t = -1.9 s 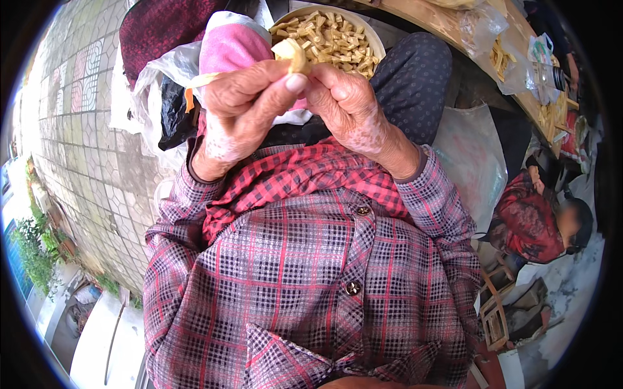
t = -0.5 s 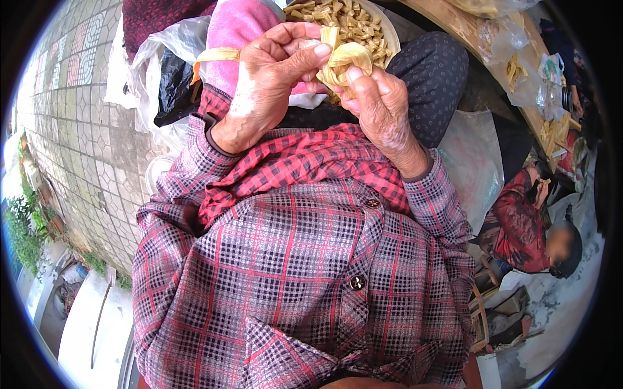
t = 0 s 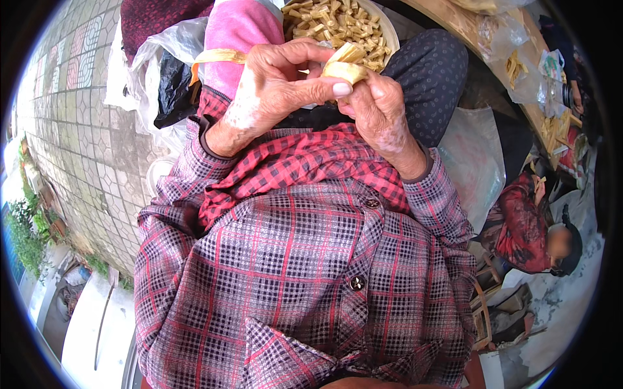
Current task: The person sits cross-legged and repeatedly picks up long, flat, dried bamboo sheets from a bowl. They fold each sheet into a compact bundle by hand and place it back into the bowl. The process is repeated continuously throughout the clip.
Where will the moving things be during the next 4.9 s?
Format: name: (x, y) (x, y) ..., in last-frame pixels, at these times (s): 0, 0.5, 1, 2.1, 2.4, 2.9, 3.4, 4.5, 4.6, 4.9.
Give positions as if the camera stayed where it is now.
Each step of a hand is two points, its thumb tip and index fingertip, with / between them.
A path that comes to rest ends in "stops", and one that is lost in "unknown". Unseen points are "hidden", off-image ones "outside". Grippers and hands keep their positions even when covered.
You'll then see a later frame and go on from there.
long flat pale yellow strip: (343, 66) (336, 69) (331, 76) (343, 105) (342, 97) (259, 60) (361, 107) outside outside outside
left hand: (344, 84)/(345, 61) (325, 63)/(341, 55) (331, 77)/(339, 81) (303, 102)/(316, 105) (293, 91)/(308, 82) (351, 119)/(367, 98) (331, 117)/(349, 110) outside outside outside
right hand: (346, 77)/(327, 76) (345, 82)/(331, 81) (340, 96)/(357, 106) (365, 122)/(366, 109) (368, 114)/(367, 105) (365, 107)/(374, 109) (370, 124)/(372, 121) outside/(398, 11) outside/(401, 9) outside

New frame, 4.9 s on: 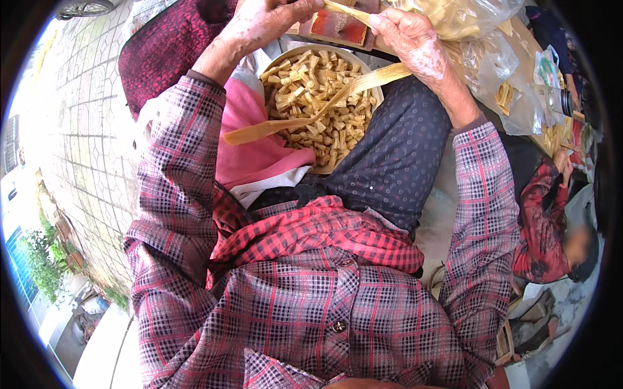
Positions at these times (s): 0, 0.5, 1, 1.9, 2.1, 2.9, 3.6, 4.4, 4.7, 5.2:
long flat pale yellow strip: (356, 15) (380, 62) (372, 62) (342, 139) (343, 139) (320, 161) (310, 144) (173, 106) (261, 92) (297, 109)
left hand: (320, 1)/(321, 11) outside (302, 52)/(305, 51) (289, 104)/(300, 81) (289, 100)/(290, 93) (302, 154)/(303, 154) (294, 174)/(292, 166) (118, 101)/(130, 124) (264, 111)/(279, 93) (300, 139)/(303, 122)
right hand: (371, 20)/(373, 33) (382, 11)/(381, 24) (387, 74)/(382, 82) (329, 171)/(334, 174) (330, 168)/(330, 167) (328, 168)/(332, 169) (308, 177)/(311, 166) (210, 136)/(235, 127) (277, 119)/(268, 109) (298, 134)/(301, 137)

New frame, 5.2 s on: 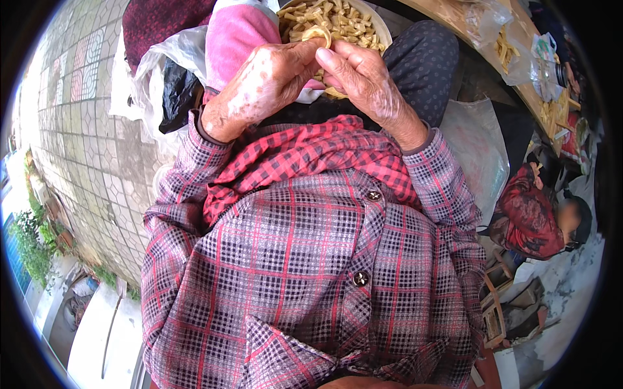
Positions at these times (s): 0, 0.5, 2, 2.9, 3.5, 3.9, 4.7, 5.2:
long flat pale yellow strip: (318, 36) (328, 31) (317, 48) (325, 72) (324, 65) (325, 88) (338, 93) (345, 87)
left hand: (319, 65)/(323, 49) (318, 60)/(316, 44) (309, 57)/(317, 47) (303, 83)/(322, 83) (311, 65)/(325, 67) (309, 84)/(321, 77) (275, 92)/(291, 96) (324, 100)/(337, 76)
right hand: (319, 57)/(319, 67) (322, 83)/(318, 39) (325, 64)/(330, 71) (332, 85)/(329, 65) (325, 82)/(347, 83) (325, 102)/(343, 88) (354, 103)/(358, 100) (354, 95)/(362, 98)

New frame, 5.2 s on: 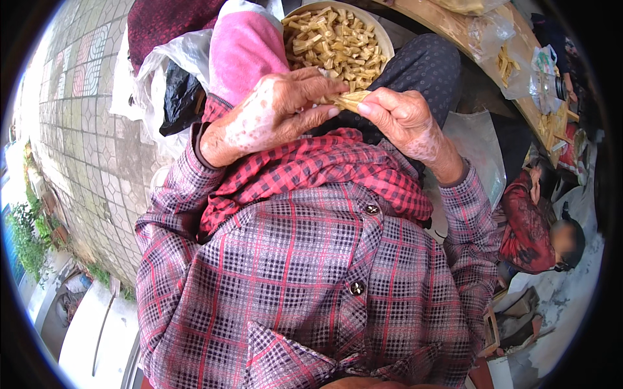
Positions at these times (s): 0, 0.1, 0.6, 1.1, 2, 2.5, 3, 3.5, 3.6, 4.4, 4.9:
long flat pale yellow strip: (350, 99) (360, 99) (393, 108) (327, 55) outside outside (420, 7) (369, 76) (361, 81) (317, 71) (325, 89)
left hand: (329, 111)/(344, 88) (338, 117)/(350, 99) (284, 168)/(270, 169) (280, 44)/(273, 56) outside outside outside (307, 36)/(315, 15) (313, 50)/(318, 32) (284, 61)/(290, 53) (300, 97)/(299, 84)
right hand: (360, 108)/(367, 111) (360, 114)/(367, 116) (336, 174)/(346, 166) (361, 64)/(373, 74) outside/(409, 2) outside (429, 15)/(423, 26) (386, 81)/(384, 89) (378, 90)/(378, 95) (342, 82)/(353, 94) (345, 94)/(359, 100)

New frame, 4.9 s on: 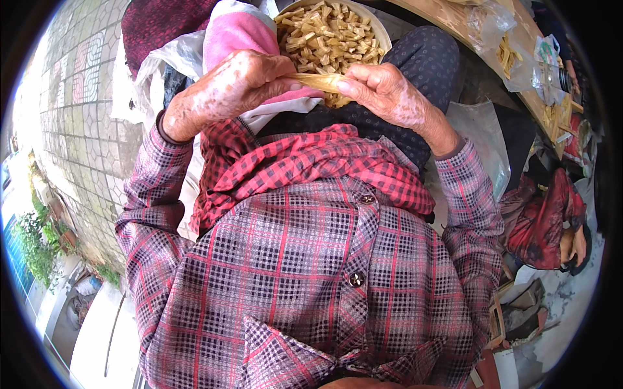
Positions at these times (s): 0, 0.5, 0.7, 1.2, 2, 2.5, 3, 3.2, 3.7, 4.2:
long flat pale yellow strip: (319, 83) (291, 19) (359, 80) (343, 18) (343, 37) (347, 37) (333, 47) (338, 51) (327, 54) (318, 85)
left hand: (295, 92)/(293, 79) outside/(208, 9) outside (330, 50)/(345, 24) (337, 71)/(342, 52) (313, 33)/(320, 35) (316, 38)/(319, 39) (325, 44)/(330, 48) (319, 57)/(329, 51) (282, 90)/(321, 94)
right hand: (338, 87)/(353, 93) (317, 22)/(318, 40) outside/(320, 14) (345, 38)/(338, 47) (353, 45)/(337, 63) (358, 44)/(341, 61) (337, 59)/(326, 72) (342, 58)/(325, 71) (335, 70)/(323, 77) (325, 100)/(326, 93)

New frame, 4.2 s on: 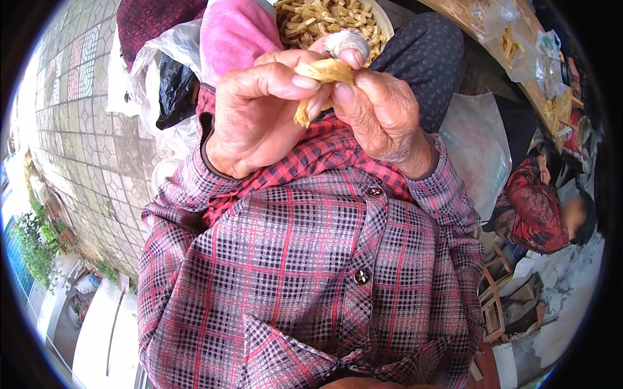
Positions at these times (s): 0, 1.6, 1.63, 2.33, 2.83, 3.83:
long flat pale yellow strip: (325, 73) (324, 105) (323, 105) (354, 96) (363, 109) (344, 92)
left hand: (286, 78)/(330, 83) (284, 101)/(301, 103) (281, 101)/(298, 103) (332, 107)/(359, 86) (353, 120)/(355, 110) (304, 92)/(327, 96)
right hand: (331, 90)/(332, 83) (352, 121)/(361, 108) (352, 121)/(362, 109) (355, 101)/(369, 102) (369, 113)/(381, 112) (373, 105)/(376, 104)

